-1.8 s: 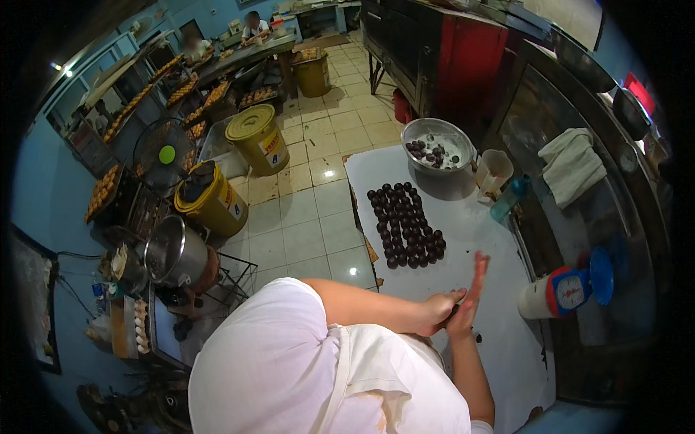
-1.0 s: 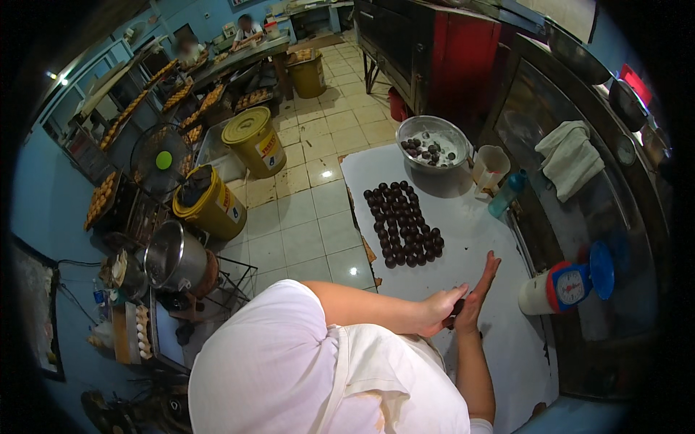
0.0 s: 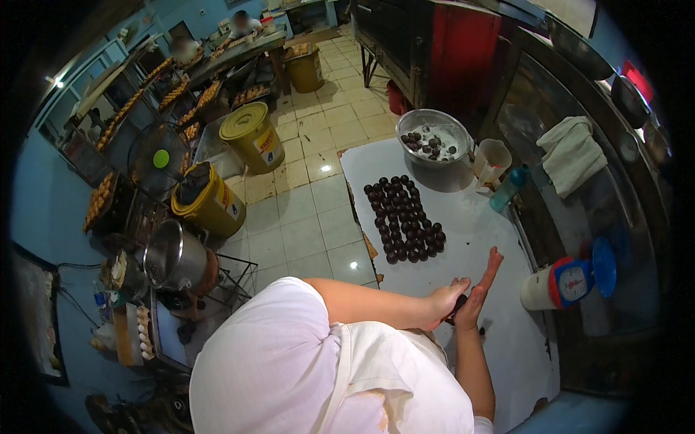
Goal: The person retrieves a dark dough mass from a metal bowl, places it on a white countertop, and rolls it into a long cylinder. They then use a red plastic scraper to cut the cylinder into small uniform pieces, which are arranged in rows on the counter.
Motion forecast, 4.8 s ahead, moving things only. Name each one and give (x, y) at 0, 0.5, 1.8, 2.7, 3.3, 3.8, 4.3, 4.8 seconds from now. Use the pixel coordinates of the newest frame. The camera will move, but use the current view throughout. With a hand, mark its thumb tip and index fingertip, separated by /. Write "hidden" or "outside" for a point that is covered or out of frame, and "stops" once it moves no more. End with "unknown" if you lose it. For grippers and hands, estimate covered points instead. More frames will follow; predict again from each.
small dark dough ball: (460, 302) hidden (434, 214) stops
left hand: (467, 277)/(462, 280) (446, 256)/(452, 261) (431, 218)/(438, 210) (397, 261)/(407, 255) (338, 281)/(345, 272) (278, 331)/(281, 329) (264, 351)/(267, 351) (233, 364)/(234, 362)
right hand: (473, 297)/(489, 255) (429, 309)/(452, 261) (474, 330)/(481, 326) (438, 323)/(463, 312) (424, 310)/(435, 298) (427, 316)/(434, 316) (443, 303)/(446, 304) (456, 285)/(470, 283)

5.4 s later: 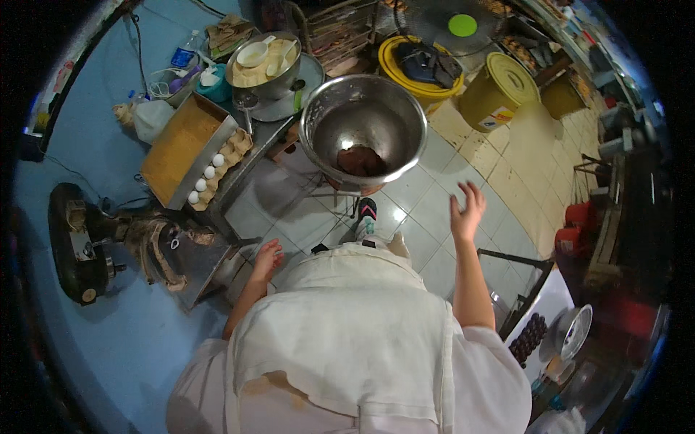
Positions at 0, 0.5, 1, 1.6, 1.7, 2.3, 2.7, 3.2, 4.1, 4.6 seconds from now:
dark dough mass: (361, 162) (353, 163) (351, 166) (353, 163) (355, 159) (449, 231) (450, 337) (462, 411) stops
left hand: (277, 246)/(277, 240) (285, 259)/(284, 256) (283, 294)/(288, 294) (282, 280)/(280, 278) (281, 278)/(279, 276) (265, 216)/(265, 215) (318, 209)/(321, 203) (365, 260)/(369, 253) (448, 288)/(448, 279) (409, 291)/(413, 283)
right hand: (452, 200)/(459, 187) (363, 182)/(346, 154) (365, 180)/(346, 159) (354, 170)/(346, 151) (355, 165)/(349, 146) (457, 237)/(446, 222) (457, 340)/(453, 328) (448, 407)/(468, 411) (464, 409)/(465, 412) (472, 411)/(474, 414)

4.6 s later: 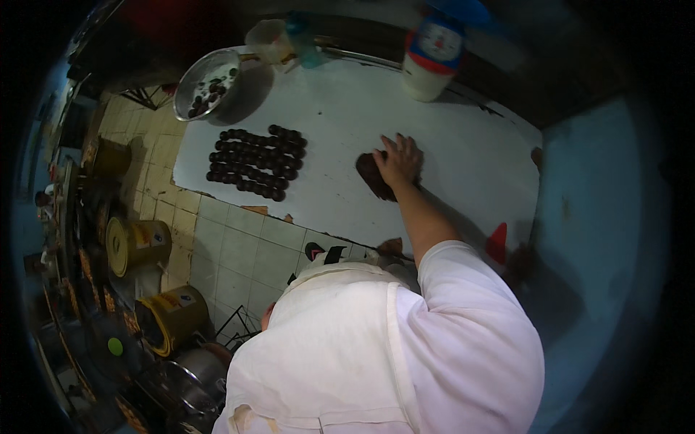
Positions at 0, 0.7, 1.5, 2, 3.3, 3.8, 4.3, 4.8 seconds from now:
red plastic scraper: (497, 242) (482, 225) (261, 256) (173, 353) (224, 369) (232, 371) (216, 369) (223, 360)
left hand: (276, 304)/(273, 296) (307, 336)/(302, 329) (313, 385)/(312, 382) (322, 397)/(323, 394) (231, 395)/(239, 406) (228, 399)/(231, 406) stops
right hand: (376, 151)/(385, 136) (477, 231)/(487, 215) (270, 231)/(267, 220) (173, 343)/(170, 337) (226, 363)/(230, 364) (235, 364)/(238, 365) (217, 365)/(216, 355) (225, 353)/(228, 355)

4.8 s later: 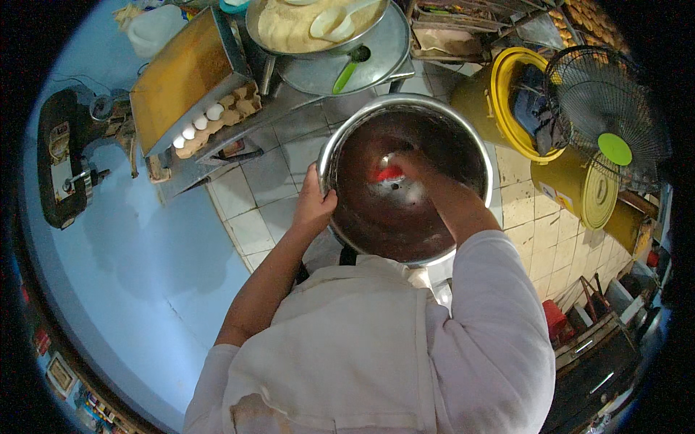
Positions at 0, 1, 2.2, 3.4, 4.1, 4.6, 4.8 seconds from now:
red plastic scraper: (388, 174) (359, 193) (383, 170) (379, 150) (380, 172) (381, 159) (381, 178)
left hand: (330, 189)/(319, 163) (334, 184)/(324, 158) (370, 154)/(380, 155) (361, 188)/(368, 188) (354, 177)/(357, 194) stops
right hand: (394, 166)/(388, 161) (359, 194)/(358, 185) (387, 171)/(396, 148) (391, 155)/(390, 153) (389, 164)/(387, 163) (386, 157)/(394, 158) (385, 166)/(389, 169)

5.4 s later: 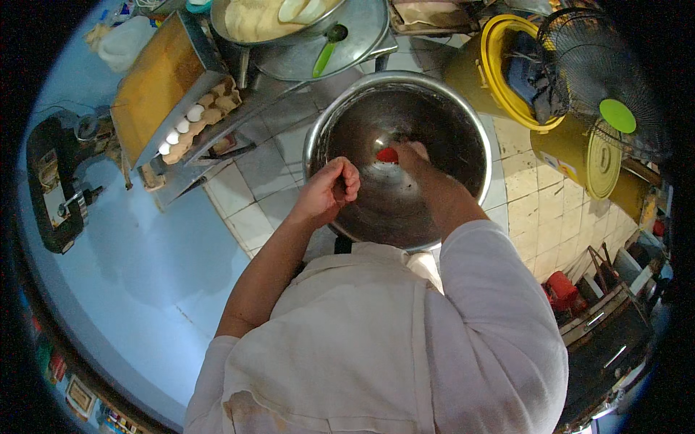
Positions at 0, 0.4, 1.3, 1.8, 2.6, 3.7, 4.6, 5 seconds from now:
red plastic scraper: (387, 155) (373, 171) (376, 201) (387, 166) (382, 198) (307, 382) (295, 385) (310, 387)
left hand: (338, 160)/(344, 177) (328, 160)/(336, 175) (325, 148)/(335, 152) (356, 134)/(374, 130) (396, 147)/(418, 161) (361, 368)/(357, 372) (361, 397)/(364, 390) (359, 381)/(366, 383)
right hand: (386, 145)/(394, 148) (377, 169)/(373, 156) (375, 204)/(362, 187) (399, 167)/(394, 135) (389, 202)/(412, 176) (311, 379)/(318, 382) (292, 382)/(291, 381) (308, 384)/(307, 382)

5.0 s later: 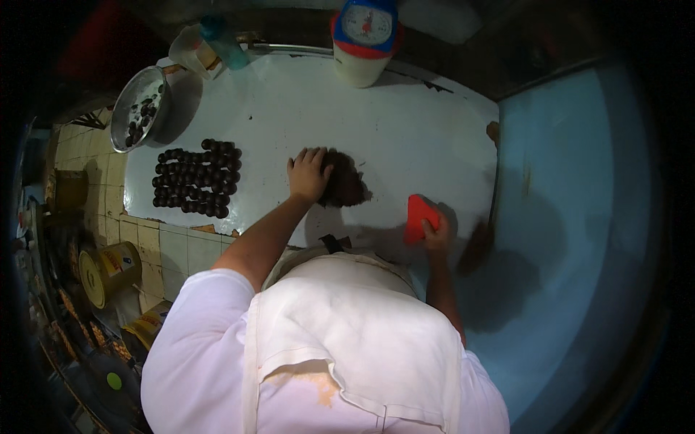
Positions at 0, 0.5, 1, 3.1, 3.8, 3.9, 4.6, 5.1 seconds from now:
dark dough mass: (341, 179) (339, 173) (329, 173) (331, 180) (326, 196) (326, 200) (305, 215) (312, 191)
red plastic scraper: (419, 217) (378, 102) (321, 109) (408, 205) stops
left hand: (328, 167)/(322, 149) (326, 170)/(320, 155) (330, 167)/(319, 141) (316, 162)/(313, 153) (313, 173)/(309, 170) (314, 180)/(308, 171) (320, 233)/(309, 194) (326, 202)/(314, 177)
right hand: (423, 217)/(430, 206) (382, 105)/(386, 95) (329, 105)/(327, 96) (412, 211)/(415, 193) (332, 185)/(337, 178) (329, 194)/(336, 183) (319, 236)/(316, 205) (324, 207)/(326, 181)

